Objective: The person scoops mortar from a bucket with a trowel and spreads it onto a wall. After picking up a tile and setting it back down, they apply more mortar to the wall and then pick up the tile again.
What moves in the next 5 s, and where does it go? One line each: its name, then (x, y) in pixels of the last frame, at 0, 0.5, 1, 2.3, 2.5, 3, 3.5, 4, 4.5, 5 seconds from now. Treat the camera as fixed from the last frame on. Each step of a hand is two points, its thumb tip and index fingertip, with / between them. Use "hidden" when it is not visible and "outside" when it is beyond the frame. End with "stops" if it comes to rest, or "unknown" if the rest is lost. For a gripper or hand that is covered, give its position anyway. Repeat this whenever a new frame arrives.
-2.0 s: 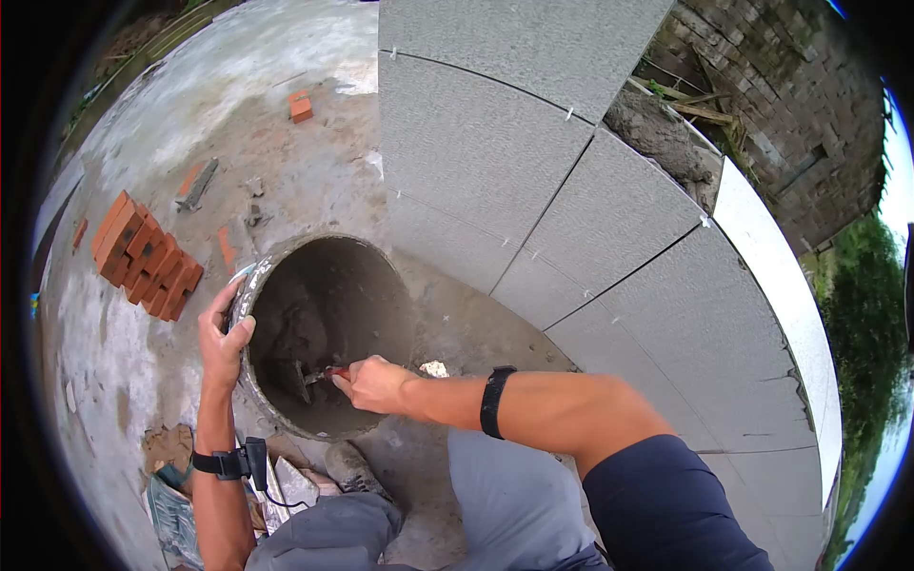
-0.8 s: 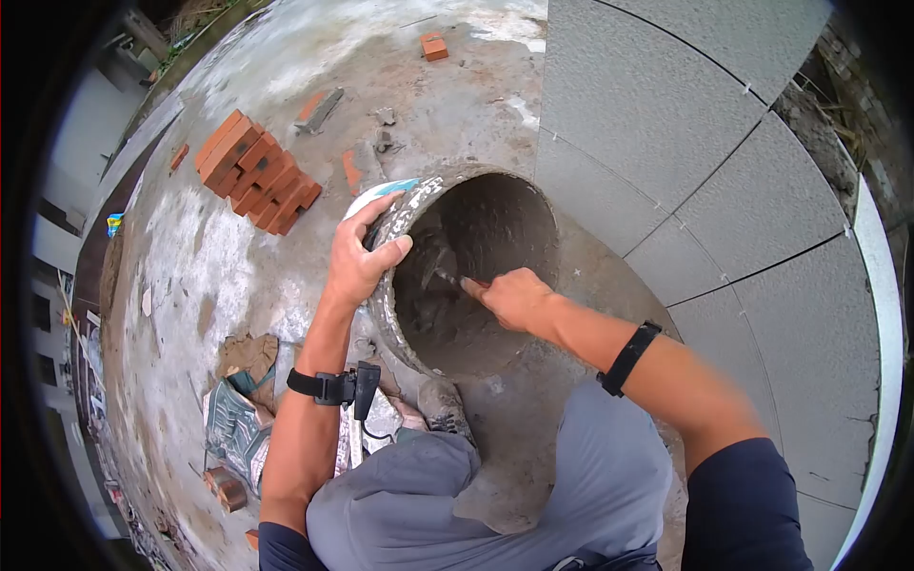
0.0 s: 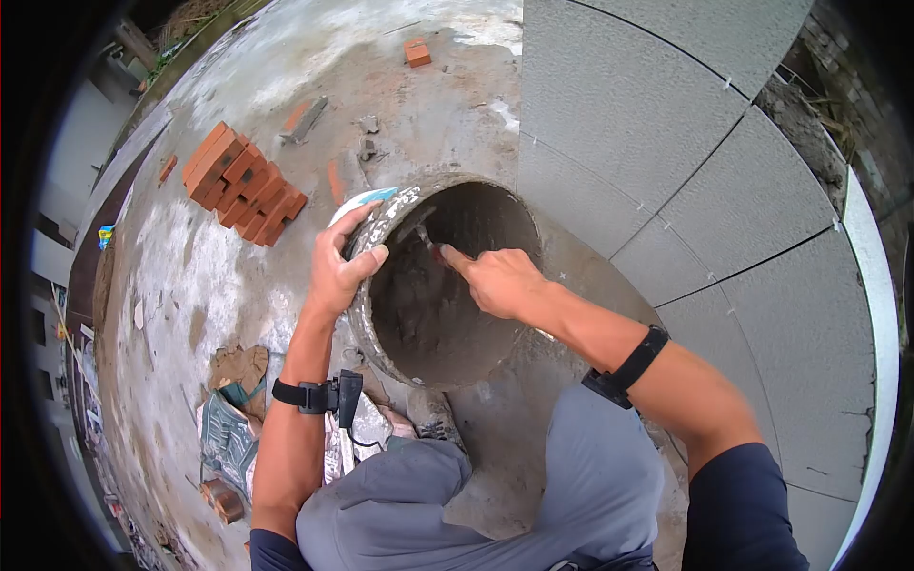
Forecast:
white and blue mortar bucket: (443, 278) (441, 279) (431, 281) (420, 277) (423, 275) (417, 250) (444, 260) (440, 270) stops
red-handled trowel: (427, 238) (434, 250) (440, 233) (439, 295) (426, 303) (473, 297) (802, 329) (881, 149) hidden (840, 275)
left hand: (381, 257)/(381, 210) (378, 253)/(377, 209) (391, 253)/(388, 208) (384, 261)/(379, 214) (376, 261)/(371, 215) (331, 227)/(332, 198) (353, 227)/(349, 195) (382, 234)/(370, 197) stops
right hand: (485, 288)/(454, 256) (491, 287)/(463, 260) (490, 272)/(465, 243) (483, 310)/(474, 292) (465, 323)/(462, 311) (549, 348)/(554, 331) (832, 455)/(825, 428) (902, 237)/(901, 233) unknown

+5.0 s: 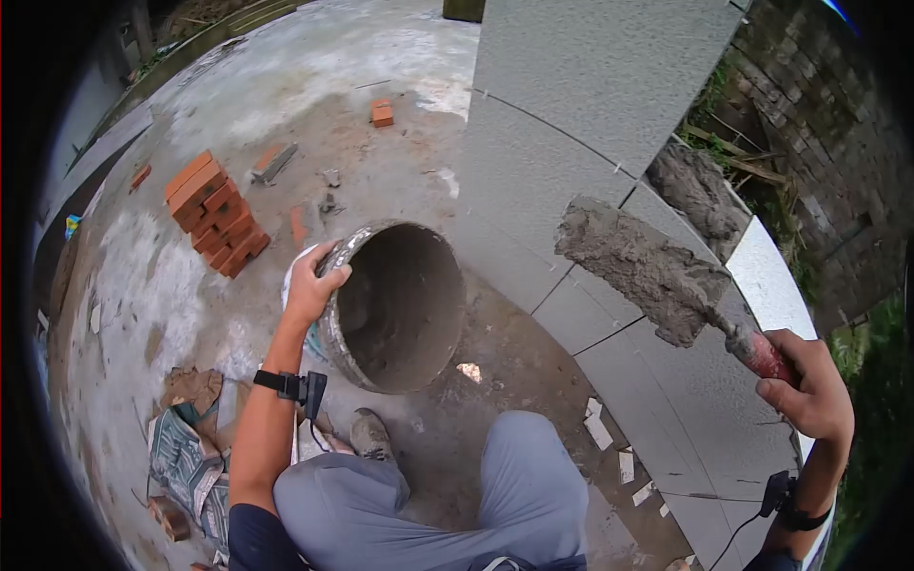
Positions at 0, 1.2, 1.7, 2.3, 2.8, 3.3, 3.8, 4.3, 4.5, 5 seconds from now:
white and blue mortar bucket: (383, 305) (378, 304) (374, 283) (376, 294) (375, 295) (366, 295) (358, 287) (374, 293) (388, 305) (395, 315)
red-handled trowel: (678, 293) (368, 352) (532, 342) (762, 168) (814, 134) (517, 305) (414, 344) (518, 369) (503, 314) (414, 364)
left hand: (346, 272)/(339, 246) (340, 286)/(337, 252) (305, 253)/(304, 234) (328, 261)/(323, 236) (331, 262)/(324, 237) (317, 259)/(313, 237) (290, 250)/(297, 233) (316, 251)/(318, 234) (340, 266)/(340, 244) (357, 285)/(354, 258)
right hand: (758, 387)/(763, 350) (396, 384)/(398, 376) (594, 430)/(589, 404) (788, 257)/(789, 223) (858, 204)/(856, 198) (610, 392)/(600, 348) (492, 392)/(468, 369) (576, 414)/(563, 388) (573, 371)/(567, 345) (463, 388)/(458, 376)

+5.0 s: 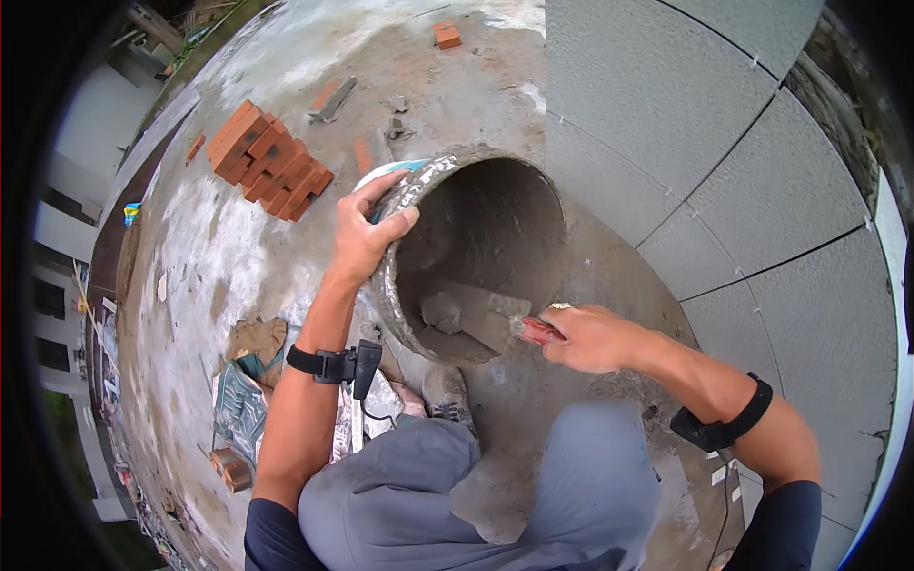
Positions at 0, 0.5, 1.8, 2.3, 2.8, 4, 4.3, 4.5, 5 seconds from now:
red-handled trowel: (493, 317) (448, 296) (425, 289) (427, 251) (447, 258) (458, 212) (470, 238) (455, 204) (513, 226)
left hand: (409, 215)/(406, 180) (366, 223)/(369, 185) (390, 215)/(394, 177) (373, 212)/(379, 177) (401, 215)/(404, 177) (399, 210)/(402, 175) (402, 215)/(404, 178) (404, 215)/(403, 180) (412, 210)/(408, 177)
right hand: (555, 351)/(550, 333) (512, 324)/(517, 318) (476, 325)/(446, 283) (482, 283)/(470, 269) (497, 281)/(483, 261) (491, 248)/(490, 228) (491, 269)/(493, 254) (488, 243)/(486, 222) (535, 285)/(537, 268)

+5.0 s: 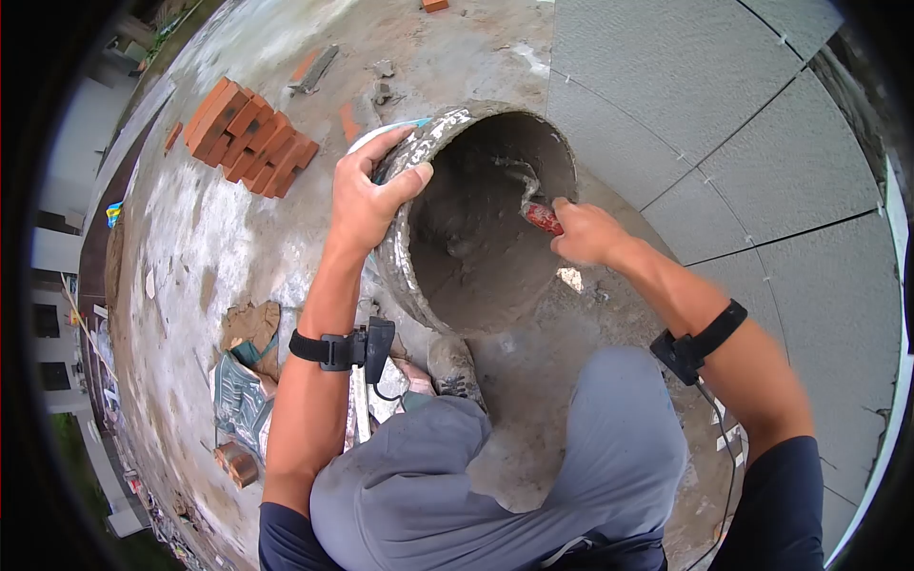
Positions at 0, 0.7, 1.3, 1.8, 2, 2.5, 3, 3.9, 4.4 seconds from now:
white and blue mortar bucket: (471, 217) (412, 229) (423, 230) (409, 226) (407, 225) (399, 221) (401, 219) (391, 218) (397, 223)
red-handled trowel: (526, 188) (451, 279) (467, 201) (415, 199) (418, 219) (424, 258) (420, 234) (405, 230) (407, 244)
left hand: (425, 173)/(415, 137) (449, 217)/(435, 178) (387, 237)/(342, 192) (326, 224)/(301, 188) (322, 215)/(298, 180) (317, 211)/(300, 181) (324, 217)/(305, 181) (302, 205)/(289, 178) (323, 201)/(309, 173)
right hand: (552, 251)/(551, 233) (459, 306)/(463, 299) (494, 246)/(490, 220) (462, 254)/(442, 225) (468, 254)/(455, 245) (465, 271)/(470, 269) (473, 263)/(447, 240) (439, 247)/(425, 235) (440, 268)/(428, 248)

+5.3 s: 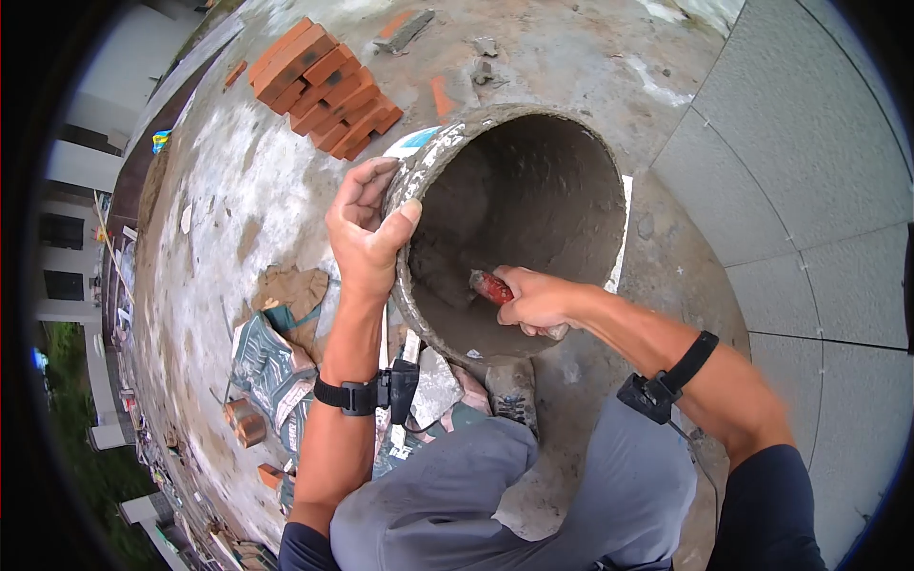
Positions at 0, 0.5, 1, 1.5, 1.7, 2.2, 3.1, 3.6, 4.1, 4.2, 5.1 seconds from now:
white and blue mortar bucket: (506, 231) (363, 203) stops
red-handled trowel: (476, 284) (451, 179) hidden hidden hidden hidden (896, 291) hidden hidden hidden hidden
left hand: (408, 205)/(388, 161) (262, 230)/(277, 229) (275, 231)/(299, 222) outside/(550, 558) outside/(441, 554) outside/(388, 536) outside/(380, 542) (351, 568)/(354, 513) (315, 521)/(330, 497) (317, 541)/(332, 511) (162, 275)/(217, 263)
right hand: (506, 318)/(499, 293) (602, 371)/(581, 242) unknown

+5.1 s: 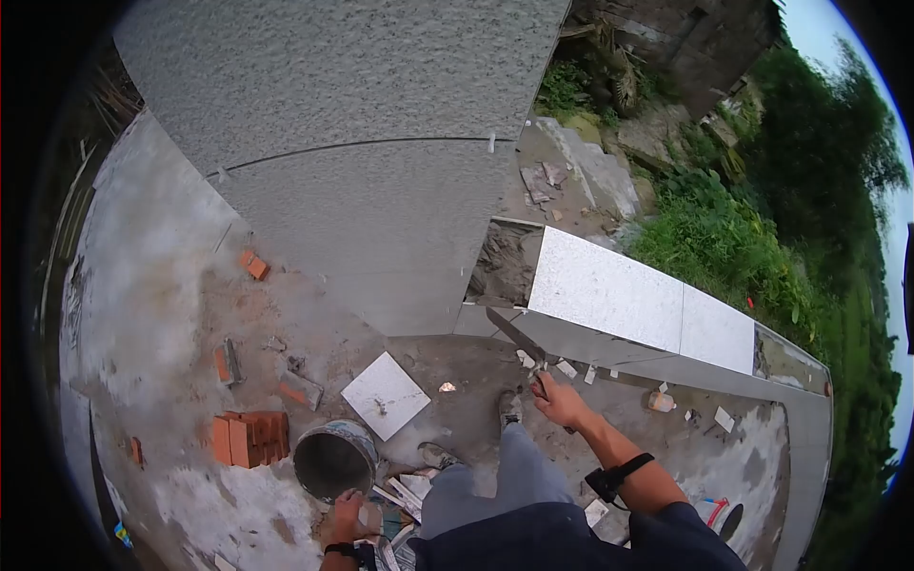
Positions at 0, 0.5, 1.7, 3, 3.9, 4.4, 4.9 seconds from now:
red-handled trowel: (520, 343) (508, 313) (528, 264) (531, 272) (554, 229) (530, 231) (509, 220)
left hand: (360, 494)/(358, 490) (382, 479)/(375, 474) (385, 443)/(378, 440) (388, 426)/(384, 424) (401, 445)/(396, 444) (405, 421)/(396, 420) (404, 445)/(396, 442)
right hand: (537, 401)/(541, 378) (535, 359)/(533, 344) (554, 301)/(551, 291) (552, 294)/(557, 296) (582, 250)/(587, 249) (563, 249)/(566, 246) (532, 236)/(534, 236)

